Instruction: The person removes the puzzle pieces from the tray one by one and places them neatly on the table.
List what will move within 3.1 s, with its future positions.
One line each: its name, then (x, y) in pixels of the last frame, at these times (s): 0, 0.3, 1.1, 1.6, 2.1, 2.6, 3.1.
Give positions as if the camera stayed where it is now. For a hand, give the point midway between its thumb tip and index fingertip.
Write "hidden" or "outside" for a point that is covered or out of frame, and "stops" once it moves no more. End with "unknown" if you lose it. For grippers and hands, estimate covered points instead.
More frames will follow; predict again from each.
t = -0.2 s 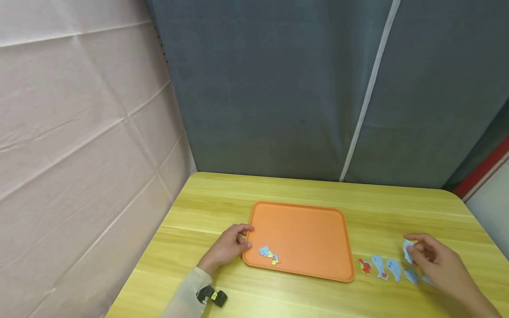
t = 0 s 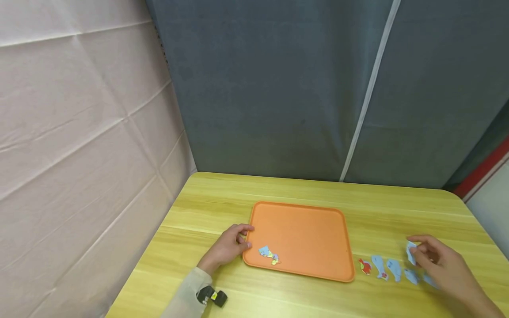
light blue elongated puzzle piece: (411, 253) (418, 256) (446, 267) (458, 278) stops
right hand: (411, 245) (419, 246) (446, 257) (459, 267) (457, 270) (458, 265) unknown

